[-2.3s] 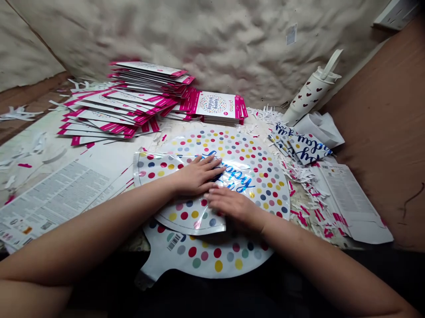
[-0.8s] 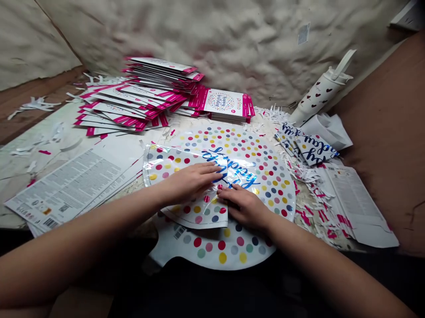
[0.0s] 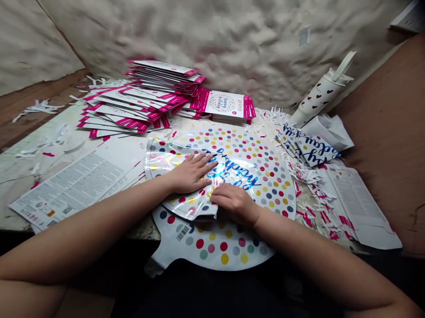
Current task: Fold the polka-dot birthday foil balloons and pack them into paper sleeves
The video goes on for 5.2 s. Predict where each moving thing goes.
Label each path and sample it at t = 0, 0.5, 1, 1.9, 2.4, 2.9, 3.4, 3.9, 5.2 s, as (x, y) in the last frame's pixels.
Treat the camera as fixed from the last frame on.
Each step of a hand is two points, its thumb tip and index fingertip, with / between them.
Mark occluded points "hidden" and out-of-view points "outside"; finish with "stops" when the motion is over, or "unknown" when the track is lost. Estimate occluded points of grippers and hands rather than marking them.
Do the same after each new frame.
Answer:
polka-dot birthday foil balloon: (194, 184) (195, 183) (189, 177) (239, 216) (234, 183) (232, 183) (289, 149) (308, 142) (312, 149)
polka-dot birthday foil balloon: (246, 184) (246, 184) (246, 184) (246, 184) (246, 184) (246, 184) (246, 184) (246, 184) (228, 185)
left hand: (212, 183)/(217, 164) (189, 183)/(191, 165) (203, 210)/(204, 192) (216, 219)/(242, 219) (223, 188)/(215, 197) (225, 186)/(216, 187) (259, 209)/(256, 203) (243, 253)/(255, 236) (218, 230)/(214, 230)
right hand: (219, 201)/(213, 202) (235, 184)/(237, 196) (224, 172)/(226, 167) (256, 214)/(252, 203) (250, 181)/(248, 190) (225, 180)/(229, 165) (304, 160)/(299, 142) (299, 140)/(309, 139) (242, 225)/(241, 228)

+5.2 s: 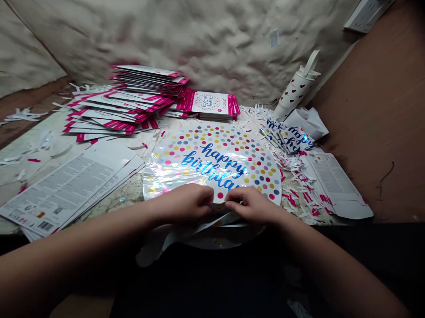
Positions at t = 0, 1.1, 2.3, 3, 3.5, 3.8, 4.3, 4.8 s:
polka-dot birthday foil balloon: (214, 172) (211, 153) (210, 151) (180, 145) (176, 140) (227, 113) (200, 177) (204, 187)
left hand: (206, 213)/(203, 214) (164, 160)/(163, 165) (222, 191)/(214, 166) unknown
right hand: (228, 207)/(228, 210) (265, 166)/(264, 171) (246, 174)/(256, 161) (173, 180)/(158, 168) (179, 167)/(177, 162) (246, 117)/(242, 118) (229, 183)/(214, 178) (229, 193)/(218, 187)

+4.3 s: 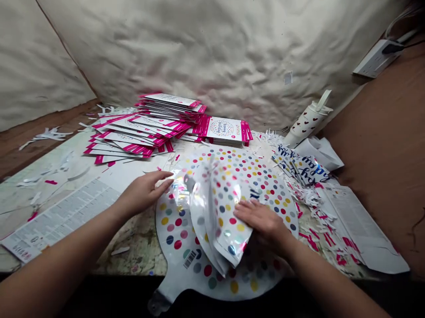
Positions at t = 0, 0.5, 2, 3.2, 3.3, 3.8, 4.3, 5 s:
polka-dot birthday foil balloon: (219, 212) (220, 219) (221, 218) (224, 208) (229, 217) (227, 221) (221, 198) (236, 179)
left hand: (175, 182)/(175, 176) (214, 164)/(210, 161) (232, 206)/(239, 190) (207, 221)/(217, 204) (210, 227)/(224, 211) (209, 234)/(220, 231) (219, 196)/(210, 203) (233, 183)/(234, 193)
right hand: (249, 222)/(235, 216) (246, 230)/(235, 222) (253, 241)/(243, 240) (250, 235)/(249, 217) (255, 228)/(270, 199) (243, 230)/(235, 230) (228, 189)/(227, 186) (248, 195)/(243, 183)

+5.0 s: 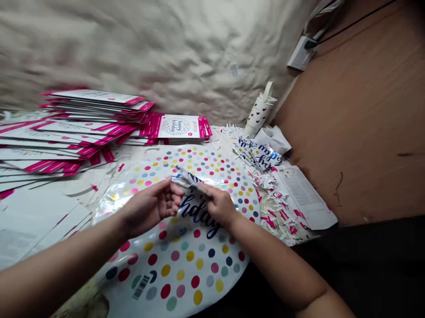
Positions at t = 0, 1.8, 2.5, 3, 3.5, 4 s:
polka-dot birthday foil balloon: (191, 183) (265, 157) stops
polka-dot birthday foil balloon: (183, 221) (182, 214) (178, 216) (167, 215) (182, 219) (186, 209)
left hand: (183, 189)/(187, 199) (164, 283)/(171, 284) (171, 260)/(164, 266) (105, 301)/(80, 241) (116, 273)/(142, 254) (114, 222)/(125, 223)
right hand: (205, 196)/(199, 185) (226, 261)/(218, 245) (174, 267)/(177, 266) (202, 227)/(198, 232) (258, 237)/(240, 215) (248, 213)/(244, 210)

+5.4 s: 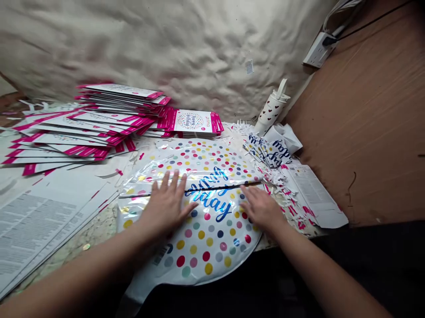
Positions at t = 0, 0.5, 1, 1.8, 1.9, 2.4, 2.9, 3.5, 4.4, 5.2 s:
polka-dot birthday foil balloon: (196, 170) (185, 166) (168, 167) (171, 164) (170, 163) (165, 171) (168, 167) (199, 208) (195, 214) (186, 194)
left hand: (194, 203)/(184, 178) (209, 215)/(202, 188) unknown
right hand: (246, 198)/(247, 183) (187, 165)/(198, 140) (161, 196)/(147, 182) (205, 153)/(211, 146) (195, 156)/(198, 147) (184, 164)/(184, 157) (179, 175)/(177, 176) (228, 208)/(215, 197) (223, 215)/(210, 208) (226, 194)/(226, 203)

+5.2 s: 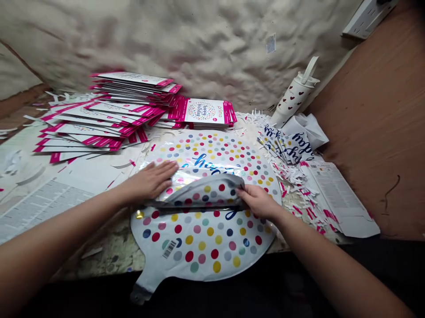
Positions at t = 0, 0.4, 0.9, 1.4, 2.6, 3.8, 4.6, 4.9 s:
polka-dot birthday foil balloon: (196, 188) (197, 186) (198, 187) (215, 210) (209, 184) (294, 143) (309, 155) (309, 155)
polka-dot birthday foil balloon: (206, 219) (206, 219) (206, 219) (206, 219) (206, 219) (205, 177) (211, 198) (210, 194)
left hand: (174, 178)/(180, 165) (211, 228)/(208, 198) (208, 227)/(206, 197) (196, 217)/(211, 202) (201, 185)/(194, 190) (244, 219)/(249, 196) (199, 268)/(205, 269) (206, 246)/(192, 242)
right hand: (237, 191)/(237, 200) (234, 178)/(235, 178) (234, 201)/(226, 189) (242, 211)/(253, 181) (205, 194)/(212, 171) (279, 138)/(291, 134) (259, 241)/(247, 239) (249, 240)/(239, 225)

